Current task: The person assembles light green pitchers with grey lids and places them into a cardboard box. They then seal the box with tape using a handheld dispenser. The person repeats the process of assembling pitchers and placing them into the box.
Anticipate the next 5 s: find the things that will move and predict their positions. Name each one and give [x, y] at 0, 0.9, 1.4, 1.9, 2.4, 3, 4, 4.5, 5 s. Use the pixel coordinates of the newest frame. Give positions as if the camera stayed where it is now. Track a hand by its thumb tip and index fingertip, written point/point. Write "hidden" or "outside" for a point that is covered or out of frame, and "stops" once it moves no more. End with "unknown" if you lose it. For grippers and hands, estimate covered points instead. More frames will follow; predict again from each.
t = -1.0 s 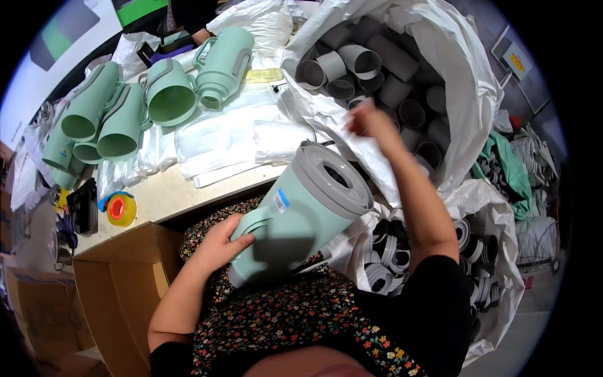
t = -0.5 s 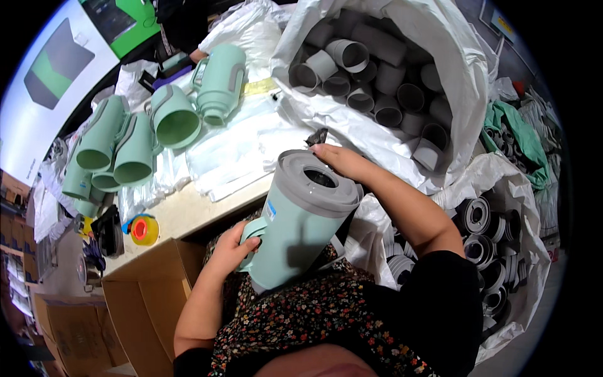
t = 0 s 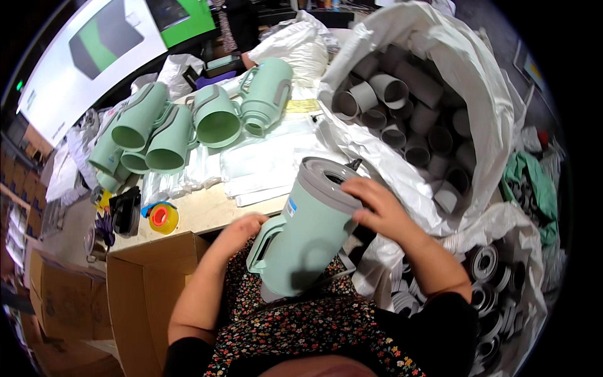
light green pitcher with grey base: [305, 233] [306, 219] [308, 215] [308, 223] [313, 228] [326, 238] [306, 228] [313, 232] [327, 231]
left hand: [255, 216]/[265, 218] [284, 215]/[283, 193] [269, 212]/[274, 216] [272, 226]/[275, 225] [293, 269]/[287, 246] [300, 278]/[294, 263] [274, 253]/[269, 241] [282, 256]/[277, 242] [290, 266]/[288, 249]
right hand: [353, 216]/[347, 191] [343, 181]/[345, 164] [366, 191]/[361, 164] [342, 214]/[340, 176] [339, 199]/[339, 178] [324, 124]/[312, 150] [381, 111]/[370, 95] [341, 159]/[324, 139] [326, 133]/[322, 154]

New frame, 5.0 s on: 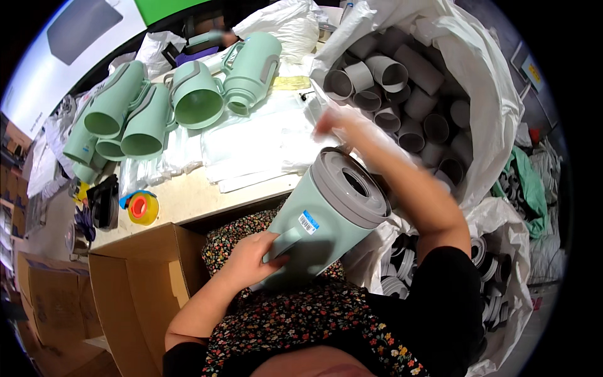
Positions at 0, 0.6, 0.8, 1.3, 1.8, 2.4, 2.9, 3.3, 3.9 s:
light green pitcher with grey base: [320, 221] [294, 211] [308, 224] [299, 221] [309, 228] [309, 228] [309, 228] [292, 202] [203, 236]
clear plastic bag: [254, 141] [254, 141] [254, 141] [252, 146] [251, 146] [260, 140] [279, 141] [278, 178] [228, 221]
left hand: [282, 260]/[279, 242] [305, 286]/[308, 259] [223, 219]/[221, 210] [242, 219]/[264, 199] [259, 191]/[264, 181] [283, 170]/[279, 163] [262, 183]/[263, 172] [242, 233]/[241, 235] [190, 248]/[175, 236]
right hand: [324, 116]/[317, 138] [355, 153]/[340, 175] [383, 167]/[372, 192] [261, 141]/[262, 140] [276, 169]/[278, 168] [315, 159]/[305, 165] [385, 165]/[367, 165] [340, 243]/[337, 227] [271, 276]/[258, 264]

